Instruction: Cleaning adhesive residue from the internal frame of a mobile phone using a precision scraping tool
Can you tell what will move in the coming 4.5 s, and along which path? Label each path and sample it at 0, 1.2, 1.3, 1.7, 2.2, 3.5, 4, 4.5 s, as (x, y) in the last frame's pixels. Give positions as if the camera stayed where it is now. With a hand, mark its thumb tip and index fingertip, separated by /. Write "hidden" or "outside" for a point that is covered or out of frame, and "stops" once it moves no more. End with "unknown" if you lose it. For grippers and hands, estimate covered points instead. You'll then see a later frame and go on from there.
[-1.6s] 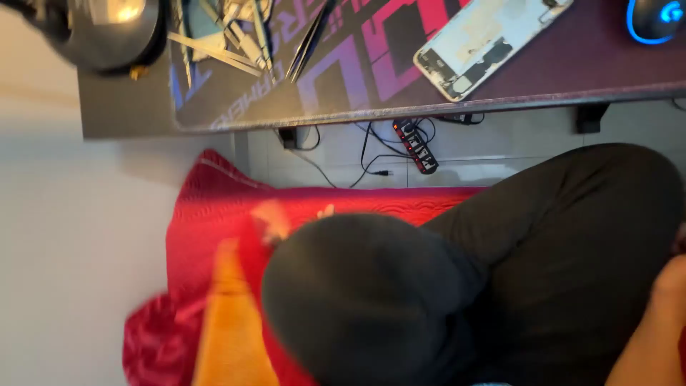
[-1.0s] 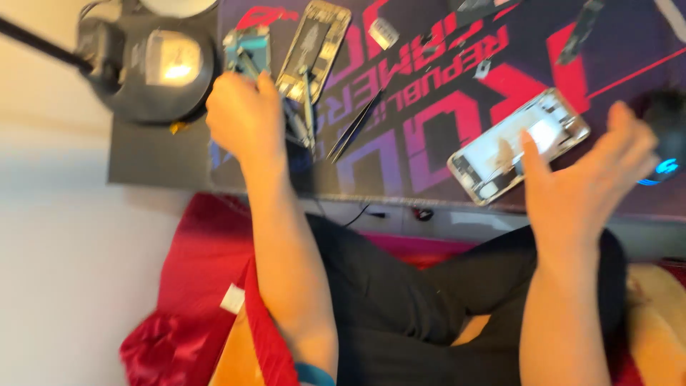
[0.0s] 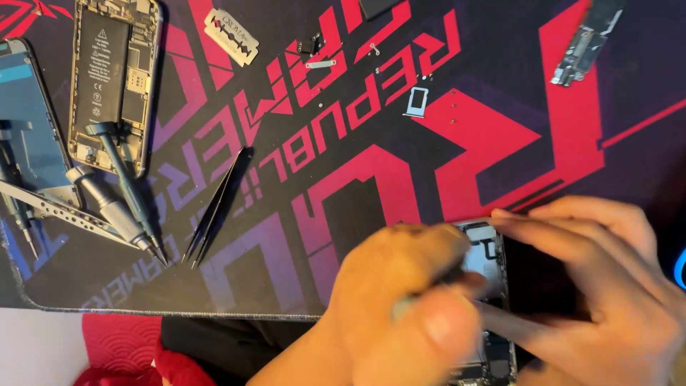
empty silver phone housing: (482, 295) (487, 340) (481, 328) (491, 330) (484, 326) (507, 337) (516, 337) (514, 335)
dark gray precision screwdriver: (429, 292) (534, 320) (541, 321) (548, 318) (573, 337) (495, 293) (475, 272) (497, 290)
left hand: (475, 317)/(468, 295) (581, 344)/(553, 257) (602, 344)/(611, 312) (588, 323)/(563, 323) (613, 335)/(633, 324) (493, 259)/(500, 239) (474, 259)/(486, 232) (489, 261)/(496, 240)
right hand: (459, 308)/(506, 223) (501, 293)/(515, 224) (501, 292)/(508, 224) (484, 290)/(516, 234) (509, 290)/(521, 234) (468, 302)/(538, 242) (473, 302)/(538, 228) (473, 301)/(535, 227)

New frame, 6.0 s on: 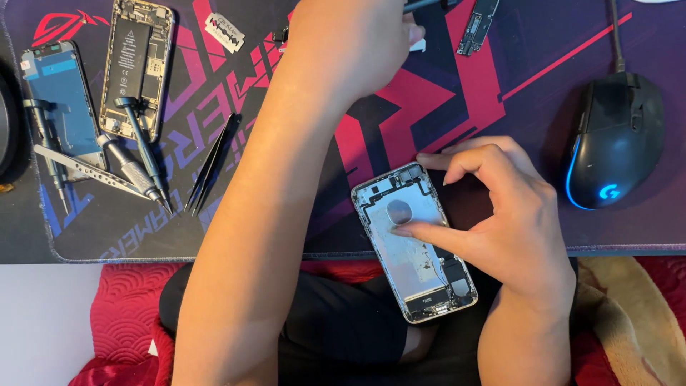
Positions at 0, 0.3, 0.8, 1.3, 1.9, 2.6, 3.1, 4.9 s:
empty silver phone housing: (414, 242) (417, 243) (417, 243) (411, 242) (418, 246) (431, 259) (426, 252) (375, 272)
dark gray precision screwdriver: (416, 4) (412, 89) (404, 234) (430, 231) (429, 212) (436, 221) (402, 211) (88, 128)
left hand: (414, 26)/(402, 23) outside (397, 185)/(394, 164) (403, 198)/(404, 148) (399, 198)/(402, 157) (403, 201)/(410, 170) (380, 188)/(386, 159) (155, 149)/(121, 170)
right hand: (404, 231)/(452, 183) (404, 229)/(455, 180) (423, 227)/(446, 165) (405, 229)/(441, 157) (409, 231)/(444, 149) (418, 233)/(441, 161) (403, 234)/(448, 149) unknown

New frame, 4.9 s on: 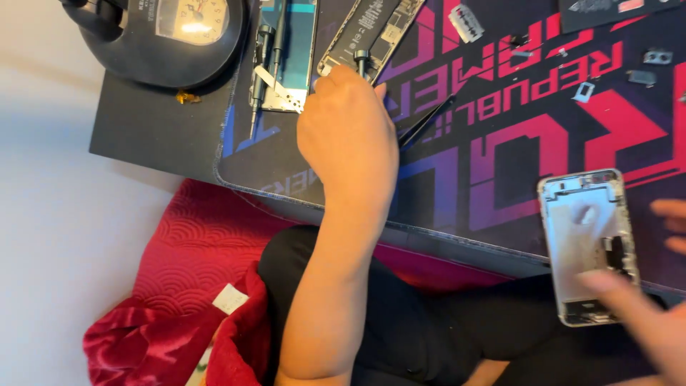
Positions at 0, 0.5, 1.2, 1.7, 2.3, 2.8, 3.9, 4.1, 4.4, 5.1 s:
empty silver phone housing: (588, 247) (613, 235) (597, 226) (587, 228) (585, 228) (587, 229) (593, 232) (601, 233) stops
silver precision screwdriver: hidden (339, 79) (543, 195) (555, 213) (595, 210) (599, 212) hidden hidden (594, 218) (597, 217)
left hand: (379, 85)/(346, 90) (338, 88)/(328, 100) (551, 221)/(512, 192) (590, 223)/(581, 193) (592, 232)/(598, 206) (598, 232)/(601, 213) (623, 224)/(590, 210) (599, 249)/(608, 198) (589, 234)/(593, 187) (599, 232)/(611, 183)

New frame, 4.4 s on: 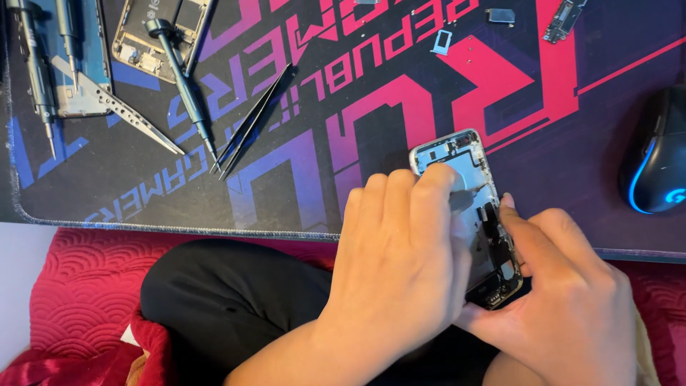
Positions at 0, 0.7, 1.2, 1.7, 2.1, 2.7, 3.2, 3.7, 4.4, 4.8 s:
silver precision screwdriver: (461, 199) (462, 198) (463, 198) (440, 211) (264, 94) (212, 89) (255, 117) (296, 143) (482, 180) (482, 181)
left hand: (460, 217)/(451, 165) (470, 213)/(468, 159) (503, 200)/(444, 159) (458, 220)/(432, 193) (284, 96)/(267, 70) (230, 73)/(210, 76) (274, 86)/(257, 10) (312, 165)/(297, 103) (480, 197)/(477, 176) (480, 201)/(479, 177)
right hand: (454, 277)/(504, 207) (452, 272)/(503, 207) (446, 272)/(503, 206) (443, 267)/(506, 202) (455, 264)/(510, 210) (458, 264)/(512, 208) (456, 268)/(511, 207) (452, 261)/(511, 211) (443, 283)/(504, 211) (447, 282)/(508, 212)

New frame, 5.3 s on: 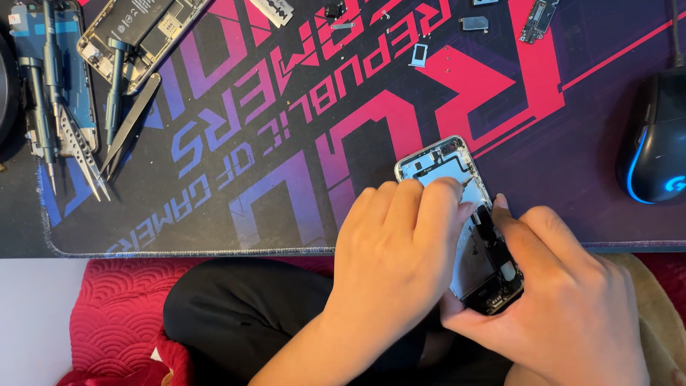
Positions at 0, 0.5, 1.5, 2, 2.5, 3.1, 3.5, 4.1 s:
empty silver phone housing: (463, 225) (465, 224) (470, 220) (465, 215) (467, 217) (432, 219) (422, 215) (421, 213)
silver precision screwdriver: (460, 189) (455, 192) (464, 193) (458, 195) (465, 196) (263, 167) (261, 147) (258, 120)
left hand: (461, 203)/(453, 186) (453, 210)/(443, 182) (456, 206)/(447, 159) (490, 205)/(429, 156) (470, 204)/(449, 200) (278, 167)/(255, 153) (273, 135)/(248, 90) (262, 138)/(248, 90)
right hand: (455, 288)/(496, 215) (453, 284)/(499, 218) (457, 282)/(505, 217) (454, 284)/(509, 235) (449, 279)/(509, 210) (443, 268)/(483, 195) (434, 264)/(465, 195) (435, 263)/(465, 193)

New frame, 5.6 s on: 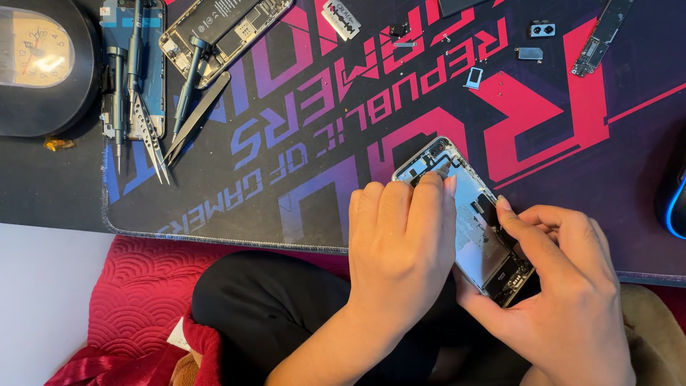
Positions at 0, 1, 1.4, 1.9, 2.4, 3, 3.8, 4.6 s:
silver precision screwdriver: (443, 172) (443, 176) (445, 180) (440, 177) (438, 182) (447, 173) (434, 185) (440, 184)
left hand: (445, 177)/(437, 172) (449, 196)/(443, 175) (451, 191)/(441, 186) (446, 189)/(437, 177) (447, 189)/(437, 179) (444, 202)/(442, 182) (430, 197)/(418, 161) (448, 187)/(422, 158)
right hand: (471, 281)/(501, 215) (473, 281)/(504, 217) (479, 287)/(505, 218) (480, 288)/(506, 219) (480, 286)/(507, 220) (484, 284)/(509, 213) (485, 279)/(514, 216) (486, 281)/(515, 217)

